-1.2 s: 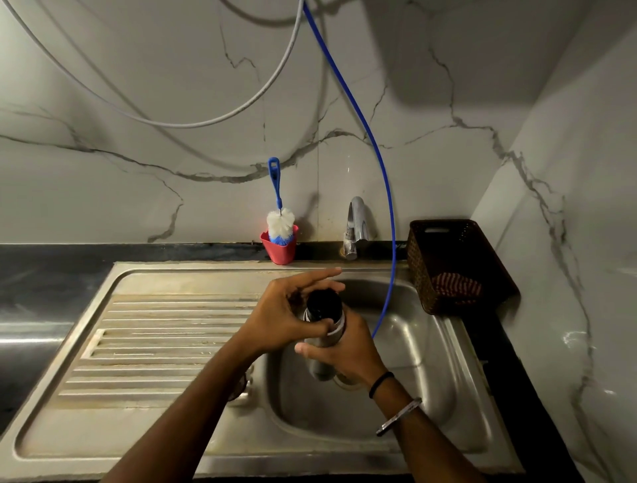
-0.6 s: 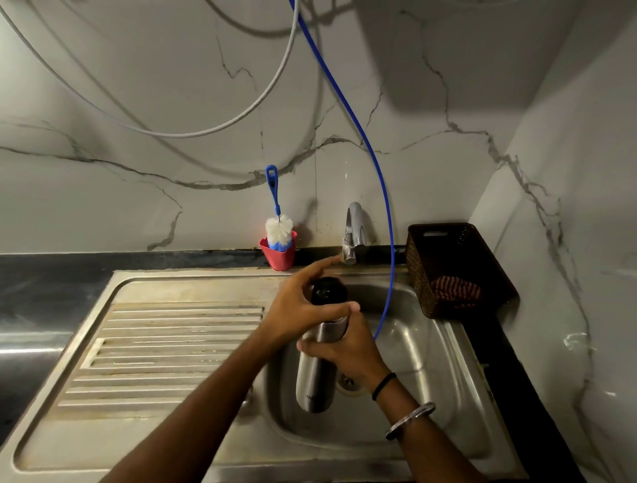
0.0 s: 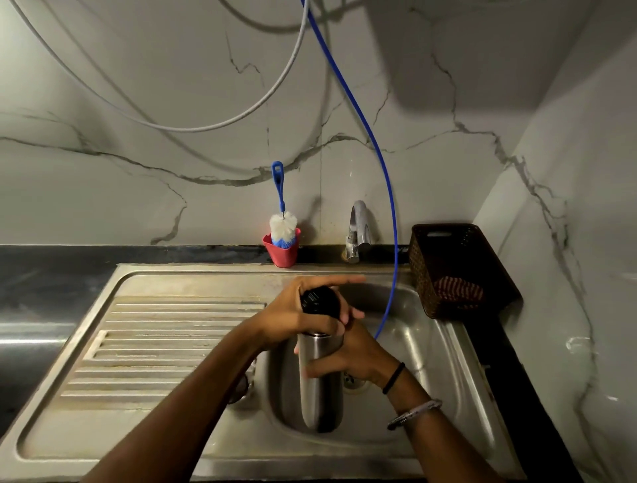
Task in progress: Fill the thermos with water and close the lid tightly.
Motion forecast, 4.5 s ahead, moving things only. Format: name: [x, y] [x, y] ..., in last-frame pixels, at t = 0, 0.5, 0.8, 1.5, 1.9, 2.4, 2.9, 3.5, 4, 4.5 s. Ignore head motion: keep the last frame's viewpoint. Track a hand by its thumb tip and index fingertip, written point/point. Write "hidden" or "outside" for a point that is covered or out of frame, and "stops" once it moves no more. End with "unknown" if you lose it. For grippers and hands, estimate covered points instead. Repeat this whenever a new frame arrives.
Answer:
stainless steel thermos body: [321, 376] [331, 352] [322, 354] [333, 342] [335, 348] [334, 354] [325, 355] [323, 354] [340, 346] [313, 349]
black thermos stopper: [320, 302] [319, 287] [324, 281] [335, 286] [334, 291] hidden hidden hidden hidden hidden
steel thermos cup lid: [242, 386] [242, 386] [242, 386] [235, 385] [281, 300] [327, 294] [323, 290] [319, 291] [329, 279] [316, 275]
left hand: [337, 326]/[359, 278] [348, 297]/[348, 270] [347, 301]/[346, 289] [236, 383]/[247, 349] [290, 312]/[280, 284] [336, 302]/[348, 253] [352, 304]/[333, 244] [352, 301]/[337, 257] [355, 290]/[341, 256] [335, 298]/[336, 272]
right hand: [301, 366]/[301, 322] [300, 340]/[311, 295] [302, 342]/[311, 290] [310, 334]/[323, 310] [309, 341]/[323, 308] [306, 340]/[321, 302] [302, 338]/[314, 301] [296, 336]/[313, 288] [302, 317]/[318, 280] [292, 338]/[300, 294]

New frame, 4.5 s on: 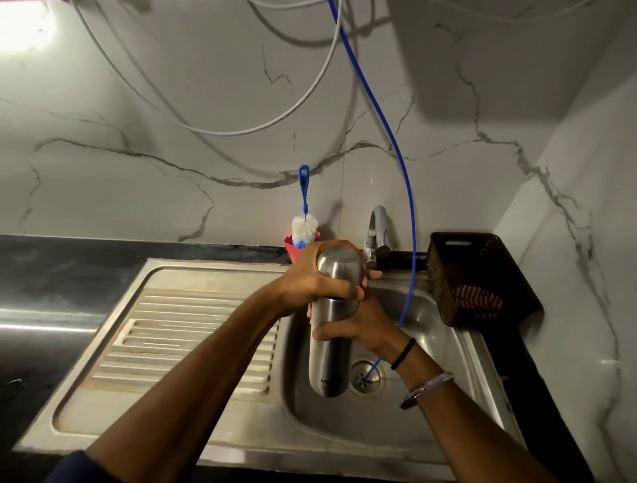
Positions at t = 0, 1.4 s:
stainless steel thermos body: [331, 344] [235, 292]
steel thermos cup lid: [339, 269] [222, 252]
left hand: [355, 294]/[357, 269] [251, 258]/[222, 232]
right hand: [312, 331]/[320, 291] [263, 266]/[269, 258]

